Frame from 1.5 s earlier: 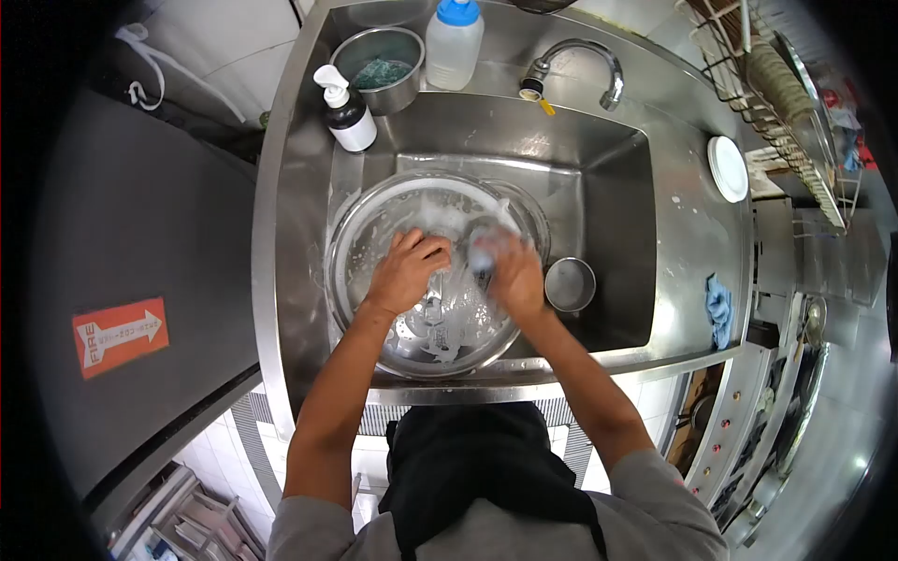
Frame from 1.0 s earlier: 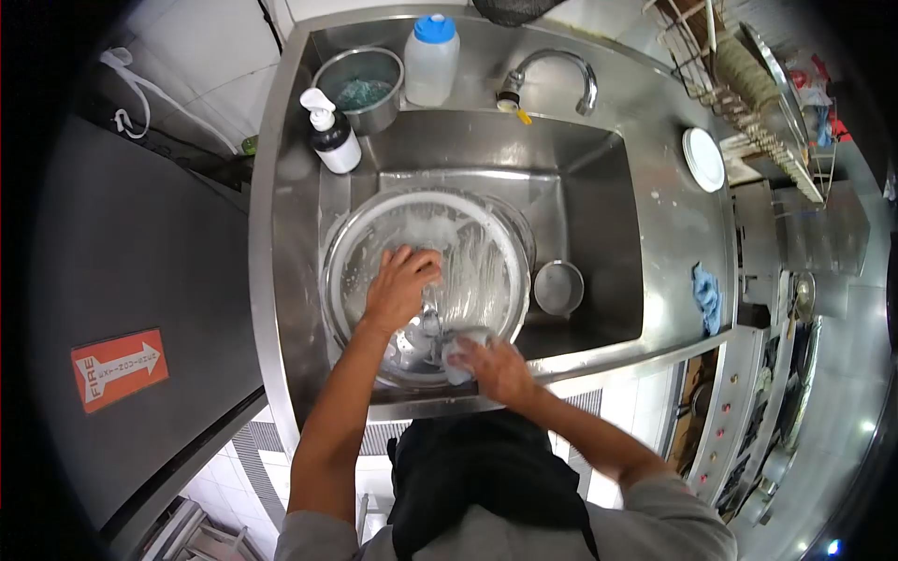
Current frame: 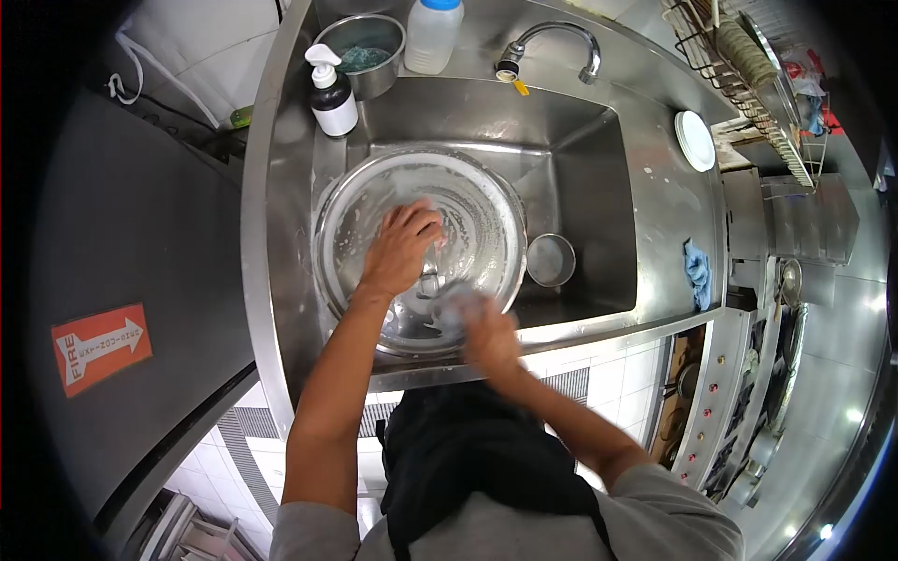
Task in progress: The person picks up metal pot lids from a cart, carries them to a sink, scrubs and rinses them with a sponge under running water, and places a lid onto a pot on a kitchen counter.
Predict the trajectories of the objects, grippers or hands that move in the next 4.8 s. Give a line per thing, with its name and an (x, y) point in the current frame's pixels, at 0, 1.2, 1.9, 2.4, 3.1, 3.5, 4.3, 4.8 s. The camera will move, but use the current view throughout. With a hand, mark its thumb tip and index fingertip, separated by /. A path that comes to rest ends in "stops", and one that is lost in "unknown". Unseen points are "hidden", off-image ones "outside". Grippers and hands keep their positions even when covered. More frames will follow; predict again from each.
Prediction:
large metal pot lid: (420, 250) (425, 246) (425, 242) (435, 246) (448, 239) (447, 235) (450, 235) (456, 234)
pale blue-grey sponge: (453, 311) (518, 276) (533, 246) (336, 183) (509, 224) (510, 210) (486, 217) (503, 295)
left hand: (425, 242)/(438, 237) (428, 244)/(436, 237) (430, 245)/(438, 242) (421, 249)/(435, 241) (437, 242)/(440, 244) (436, 237)/(440, 241) (441, 241)/(441, 243) (452, 228)/(449, 235)
right hand: (469, 330)/(458, 298) (510, 297)/(505, 284) (526, 264)/(521, 247) (340, 188)/(337, 177) (511, 250)/(516, 231) (501, 233)/(507, 211) (493, 236)/(488, 218) (508, 314)/(495, 304)

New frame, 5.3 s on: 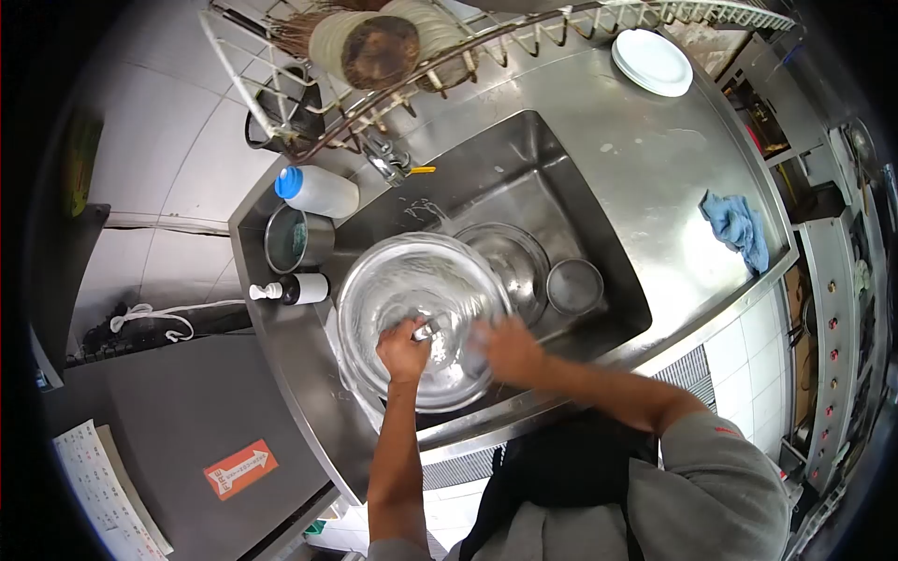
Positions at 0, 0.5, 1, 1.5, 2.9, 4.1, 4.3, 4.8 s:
large metal pot lid: (424, 321) (433, 323) (431, 325) (446, 310) (398, 299) (456, 299) (435, 278) (418, 293)
pale blue-grey sponge: (477, 344) (501, 317) (456, 236) (513, 255) (476, 259) (573, 272) (517, 339) (513, 332)
left hand: (423, 322)/(416, 330) (430, 322)/(421, 324) (433, 335)/(433, 347) (435, 320)/(431, 310) (378, 307)/(403, 325) (458, 279)/(478, 305) (427, 277)/(445, 295) (398, 293)/(410, 303)
right hand: (491, 357)/(471, 343) (506, 340)/(489, 313) (445, 265)/(438, 242) (506, 270)/(517, 231) (465, 286)/(475, 239) (571, 285)/(590, 264) (506, 352)/(528, 335) (495, 341)/(515, 323)

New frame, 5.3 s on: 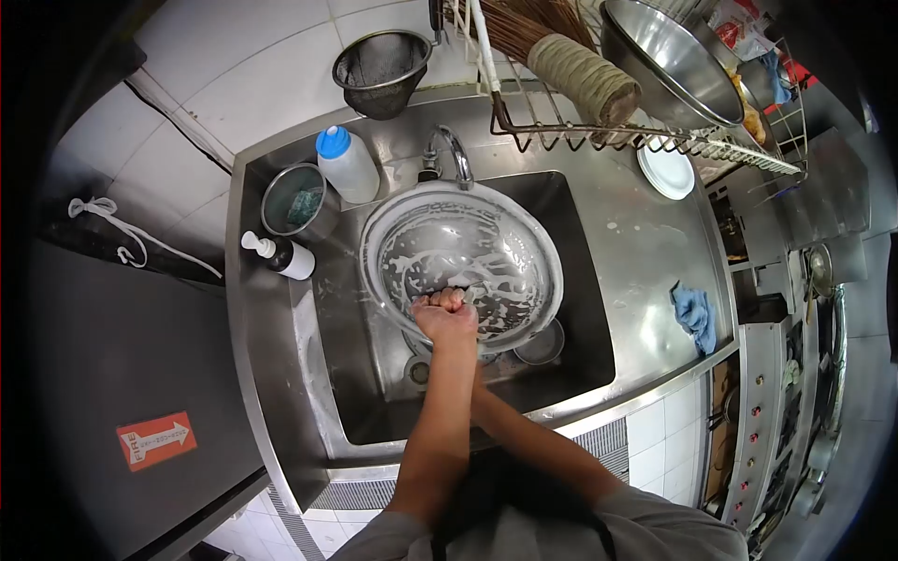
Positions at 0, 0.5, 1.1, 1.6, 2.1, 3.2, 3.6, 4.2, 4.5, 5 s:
large metal pot lid: (462, 269) (459, 272) (431, 319) (486, 319) (453, 305) (459, 322) (445, 284) (435, 308) (406, 293) (423, 315)
pale blue-grey sponge: (505, 354) (522, 345) (510, 272) (385, 348) (385, 300) (506, 266) (493, 299) (468, 342) (481, 344) (523, 330)
left hand: (422, 294)/(430, 307) (430, 291)/(443, 303) (451, 305)/(462, 327) (515, 335)/(514, 332) (495, 326)/(479, 309) (484, 328)/(470, 331) (457, 301)/(448, 311) (423, 300)/(430, 295) (386, 301)/(392, 296) (383, 300)/(412, 299)
right hand: (450, 351)/(452, 350) (526, 325)/(521, 331) (509, 286)/(507, 262) (413, 366)/(410, 363) (411, 320)/(390, 321) (511, 289)/(494, 271) (502, 322)/(489, 295) (463, 368)/(464, 335) (484, 365)/(474, 339) (525, 348)/(515, 324)

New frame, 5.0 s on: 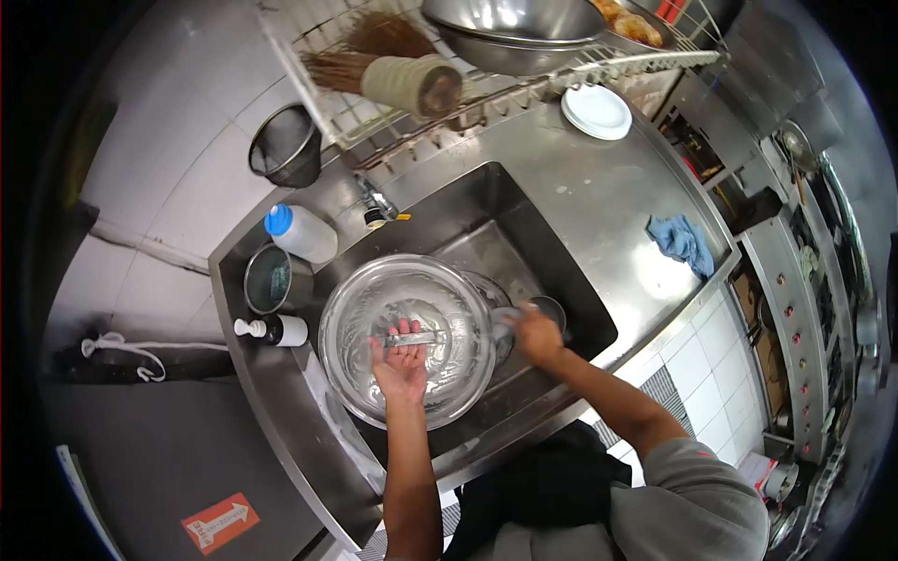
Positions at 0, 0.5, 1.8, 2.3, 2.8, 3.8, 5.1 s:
large metal pot lid: (407, 339) (406, 337) (446, 333) (378, 355) (388, 350) (396, 370) (426, 367)
pale blue-grey sponge: (507, 321) hidden (546, 305) (539, 315) (535, 321) (392, 313) (433, 331)
left hand: (367, 338)/(393, 329) (383, 340)/(403, 338) (380, 359)/(376, 352) (341, 393)/(343, 397) (345, 394)/(352, 395) (344, 413)/(347, 411) (366, 403)/(367, 405)
right hand: (517, 337)/(500, 318) (542, 315)/(546, 312) (466, 414)/(451, 409) (526, 325)/(522, 318) (542, 328)/(540, 314) (402, 313)/(379, 299) (427, 330)/(399, 326)

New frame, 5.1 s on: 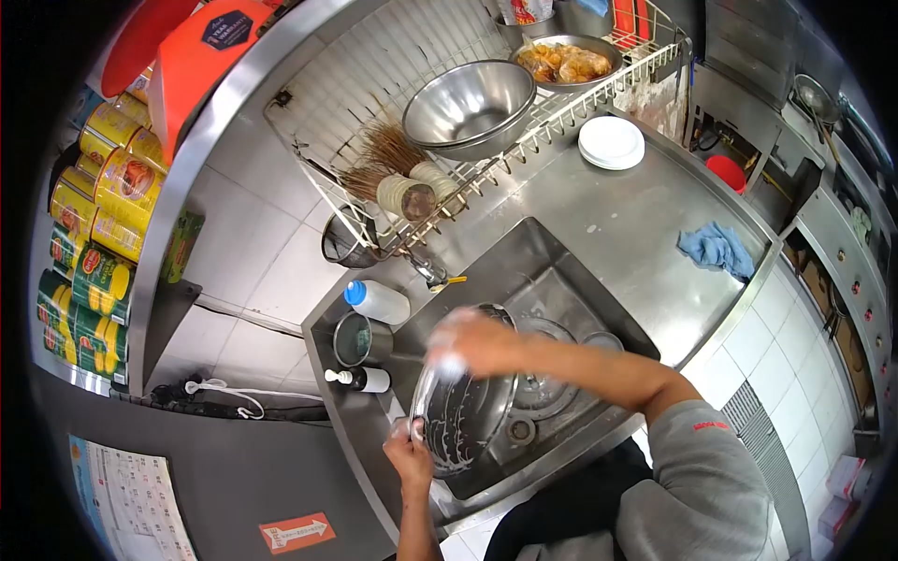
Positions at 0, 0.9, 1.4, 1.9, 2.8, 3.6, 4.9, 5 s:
large metal pot lid: (466, 396) (478, 399) (493, 405) (483, 392) (493, 386) (470, 362) (472, 390) (474, 392)
pale blue-grey sponge: (448, 362) (453, 388) (463, 397) (479, 363) (463, 388) (521, 323) (455, 317) (458, 307)
right hand: (461, 366)/(436, 364) (451, 386)/(419, 379) (455, 398)/(428, 395) (473, 374)/(442, 365) (452, 385)/(423, 385) (499, 338)/(510, 311) (456, 331)/(458, 312) (451, 327)/(455, 307)

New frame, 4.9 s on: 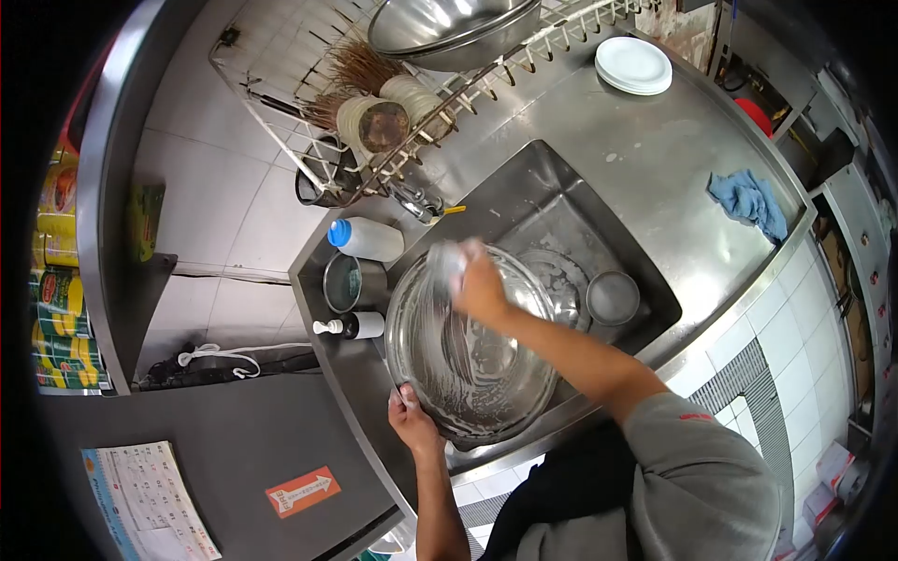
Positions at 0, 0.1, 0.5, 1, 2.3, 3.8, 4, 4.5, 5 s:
large metal pot lid: (470, 345) (473, 347) (462, 338) (452, 340) (483, 332) (472, 308) (499, 299) (499, 304) (489, 292)
pale blue-grey sponge: (446, 266) (450, 252) (519, 303) (432, 377) (470, 236) (537, 312) (537, 312) hidden hidden
left hand: (404, 385)/(414, 382) (405, 386)/(415, 382) (400, 392)/(410, 394) (393, 391)/(402, 403) (418, 365)/(426, 375) (436, 312)/(441, 324) (460, 292)/(465, 300) (462, 270)/(467, 274) (457, 248)/(457, 244)
right hand: (451, 275)/(453, 253) (446, 269)/(450, 247) (521, 312)/(520, 292) (439, 385)/(416, 374) (487, 257)/(464, 247) (446, 234)/(445, 236) (452, 247)/(451, 252) (470, 251)/(481, 244) (488, 252)/(497, 251)

